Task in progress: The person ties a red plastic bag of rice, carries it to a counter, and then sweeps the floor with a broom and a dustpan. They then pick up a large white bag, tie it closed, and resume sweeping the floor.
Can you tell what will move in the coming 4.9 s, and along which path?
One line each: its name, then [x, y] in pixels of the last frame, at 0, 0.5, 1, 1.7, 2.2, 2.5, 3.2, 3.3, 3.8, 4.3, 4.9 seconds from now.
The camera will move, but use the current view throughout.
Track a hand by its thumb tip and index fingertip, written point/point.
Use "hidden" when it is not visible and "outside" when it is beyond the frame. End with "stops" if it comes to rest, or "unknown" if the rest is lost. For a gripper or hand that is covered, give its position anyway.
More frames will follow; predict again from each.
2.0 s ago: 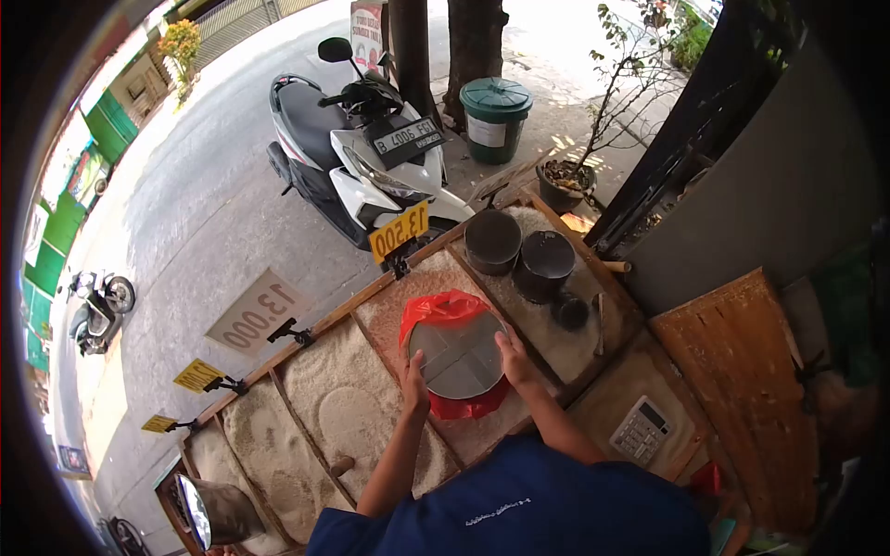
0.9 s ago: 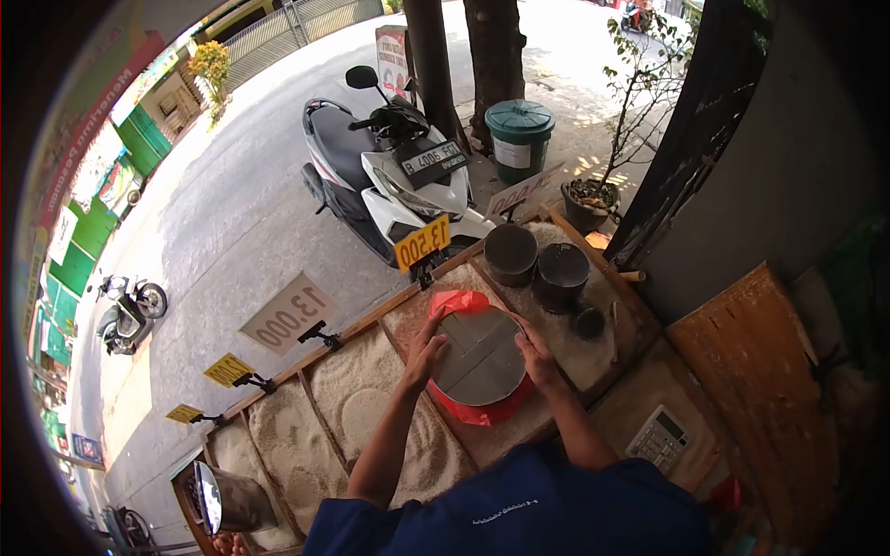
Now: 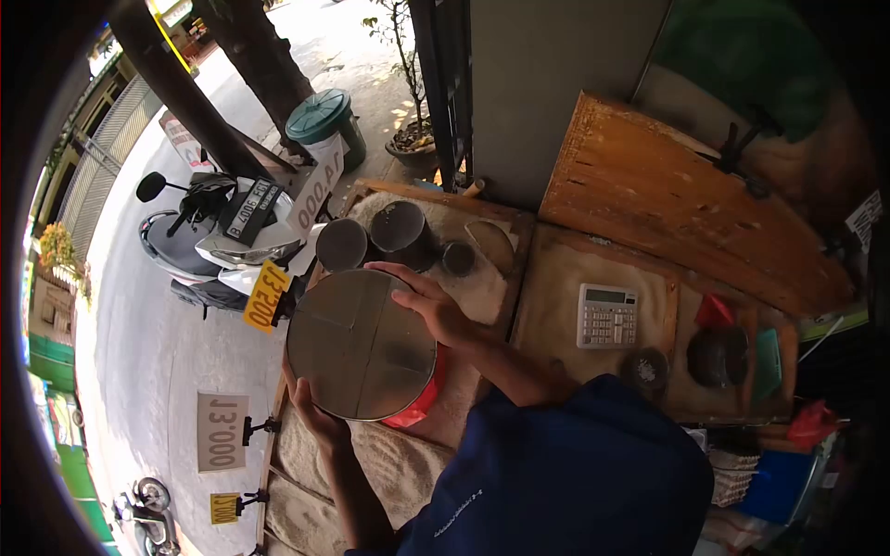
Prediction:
large metal measuring can: [362, 345] [526, 312] [487, 335] stops
red plastic bag of rice: [421, 396] [421, 396] [332, 380] [346, 443] [357, 442] [373, 437] [392, 429] [388, 414] [384, 429] [380, 425] [379, 443]
left hand: [293, 375]/[299, 335] [480, 314]/[461, 277] [433, 393]/[405, 361] [346, 403]/[345, 407] [378, 382]/[352, 403] [352, 392]/[349, 384] [320, 386]/[325, 377] [322, 383]/[328, 376] [349, 379]/[341, 377] [333, 376]/[334, 377] [310, 391]/[308, 397]
right hand: [397, 291]/[377, 263] [567, 276]/[563, 255] [489, 274]/[477, 244] [270, 314]/[275, 311] [309, 366]/[297, 360] [311, 372]/[297, 364] [349, 414]/[328, 412] [330, 377]/[319, 369] [337, 387]/[333, 392] [336, 376]/[338, 370] [334, 356]/[335, 363]

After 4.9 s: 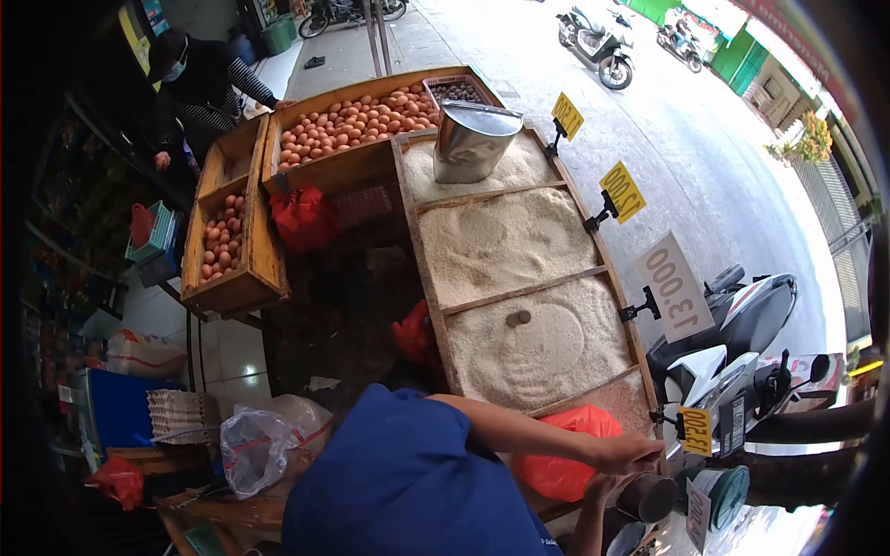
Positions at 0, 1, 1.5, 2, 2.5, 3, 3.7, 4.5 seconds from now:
red plastic bag of rice: [567, 453] [580, 455] [586, 460] [588, 457] [597, 452] [583, 461] [284, 255] [135, 305]
left hand: [647, 463]/[645, 455] [582, 457]/[596, 443] [585, 447]/[596, 442] [630, 456]/[632, 450] [495, 293]/[497, 293] [324, 325]/[323, 327] [308, 250]/[327, 268] [98, 263]/[111, 245]
right hand: [628, 460]/[623, 450] [643, 459]/[640, 458] [619, 480]/[627, 469] [621, 457]/[607, 454] [672, 463]/[653, 480] [705, 470]/[681, 488] [194, 68]/[168, 157] [91, 219]/[97, 235]

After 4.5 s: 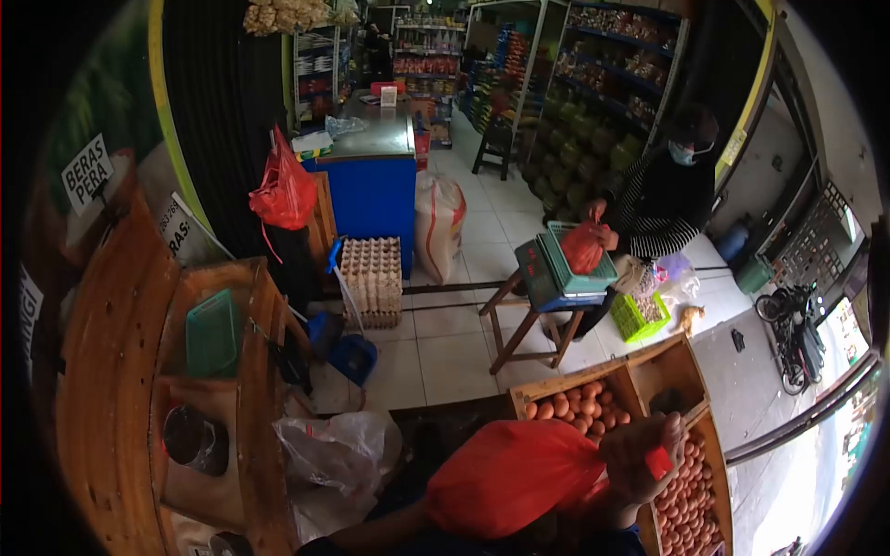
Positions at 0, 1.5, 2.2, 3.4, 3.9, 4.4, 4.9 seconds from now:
red plastic bag of rice: [515, 477] [388, 112] [384, 132] stops
clear plastic wrapper: [343, 126] [343, 126] [341, 125] [344, 277] [315, 234] hidden hidden
left hand: [599, 431]/[620, 435] [370, 120]/[377, 122] [371, 160]/[351, 152] [327, 268]/[324, 269] [356, 351]/[354, 353] [424, 400]/[425, 403] [323, 322]/[319, 327]
right hand: [682, 412]/[651, 449] [399, 62]/[401, 71] [338, 126]/[344, 116] [341, 259]/[313, 246] [295, 216]/[301, 223] [283, 196]/[282, 194] [293, 199]/[293, 202]

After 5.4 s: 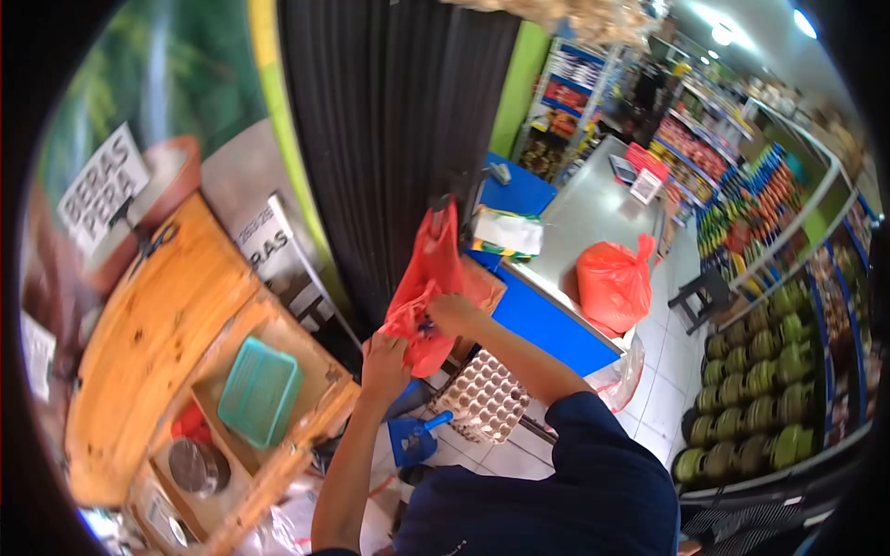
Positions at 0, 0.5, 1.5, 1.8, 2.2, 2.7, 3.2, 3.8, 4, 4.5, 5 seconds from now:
red plastic bag of scraps: [428, 295] [429, 296] [426, 300] [442, 301] [435, 305] [423, 303] [419, 294] [434, 298] [428, 300] [403, 292] [403, 292]
left hand: [408, 360]/[409, 344] [394, 358]/[394, 351] [425, 366]/[425, 360] [426, 369]/[427, 360] [417, 369]/[418, 357] [393, 366]/[394, 356] [398, 368]/[400, 357] [388, 379]/[390, 373] [378, 376]/[383, 368] [319, 495]/[317, 491] [405, 534]/[404, 531]
right hand: [439, 322]/[438, 316] [394, 308]/[396, 301] [433, 311]/[433, 309] [413, 340]/[415, 334] [462, 316]/[469, 315] [455, 290]/[470, 294] [404, 318]/[403, 312] [401, 327]/[410, 314] [390, 317]/[395, 300] [436, 429]/[436, 414] [426, 442]/[433, 433]

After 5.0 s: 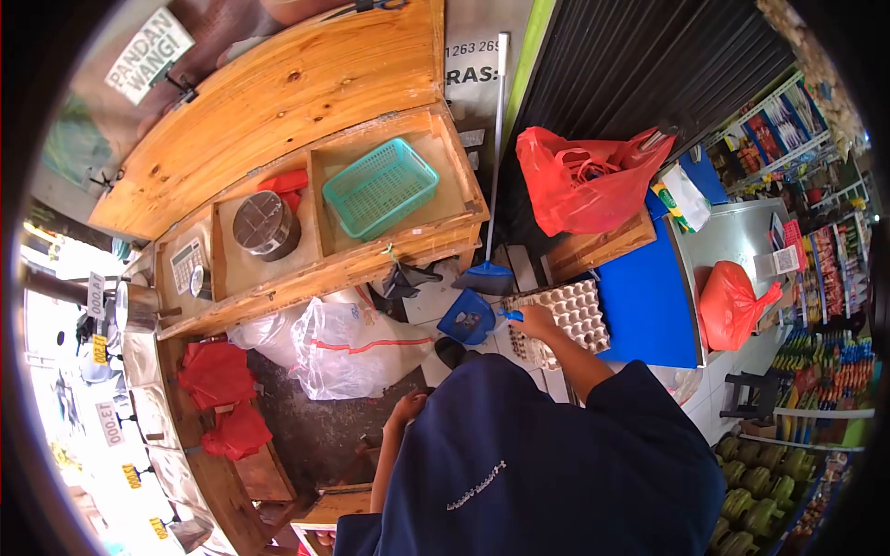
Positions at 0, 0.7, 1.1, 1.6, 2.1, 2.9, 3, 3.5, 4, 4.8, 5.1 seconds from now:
blue long-handled dustpan: [466, 318] [507, 320] [579, 335] [594, 325] stops
blue broom with gray handle: [485, 277] [485, 277] [485, 277] [485, 277] [485, 277] [485, 277] [485, 277] [478, 279] [478, 278] [492, 332] [490, 392]
left hand: [424, 393]/[423, 390] [412, 450]/[413, 451] [413, 406]/[415, 408] [442, 405]/[438, 405] [442, 374]/[439, 372] [388, 402]/[385, 400] [391, 383]/[390, 378] [393, 396]/[393, 391] [382, 403]/[380, 399] [360, 377]/[367, 369] [436, 393]/[463, 368]
right hand: [511, 319]/[522, 315] [717, 309]/[725, 323] [755, 288]/[759, 290] [765, 268]/[764, 260] [740, 294]/[739, 285] [569, 419]/[566, 417] [565, 415]/[563, 412] [499, 198]/[499, 196] [501, 174]/[497, 178] [455, 418]/[460, 411] [462, 465]/[466, 459]

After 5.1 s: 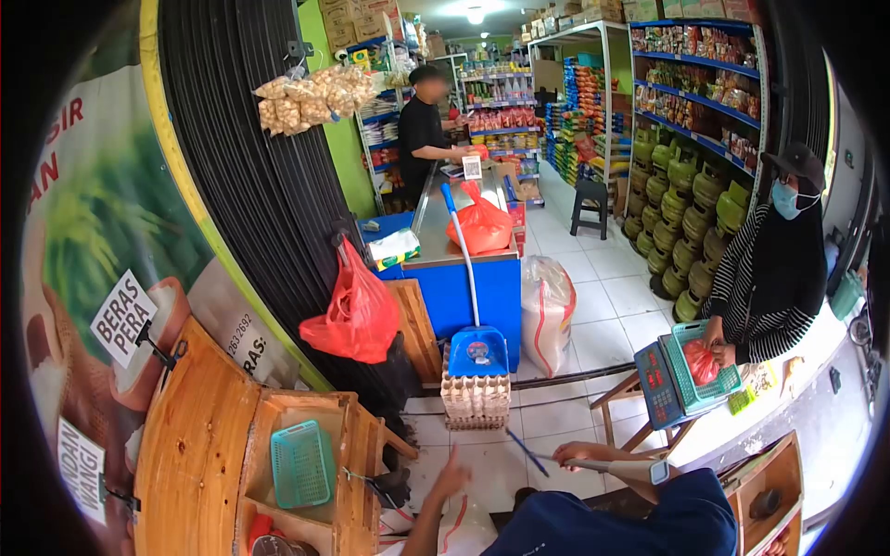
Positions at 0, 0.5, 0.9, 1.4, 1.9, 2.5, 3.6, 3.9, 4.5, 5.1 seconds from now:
blue broom with gray handle: [526, 452] [544, 406] [565, 410] [567, 413] [538, 413] [536, 434] [545, 464] [550, 494] [532, 464] [540, 475]
large white sack with red stripe: [456, 528] [456, 528] [456, 528] [456, 528] [456, 528] [456, 528] [456, 528] [456, 528] [456, 528] outside
left hand: [469, 467]/[453, 441] [507, 304]/[491, 273] [460, 506]/[451, 506] outside outside [455, 543]/[451, 541] outside outside outside outside
right hand: [554, 460]/[550, 458] [591, 450]/[585, 438] [610, 452]/[610, 442] [583, 455]/[585, 445] [580, 452]/[578, 441] [585, 467]/[581, 459] [584, 532]/[589, 519] [581, 553]/[580, 544] [579, 547]/[577, 544] [586, 544]/[587, 545]

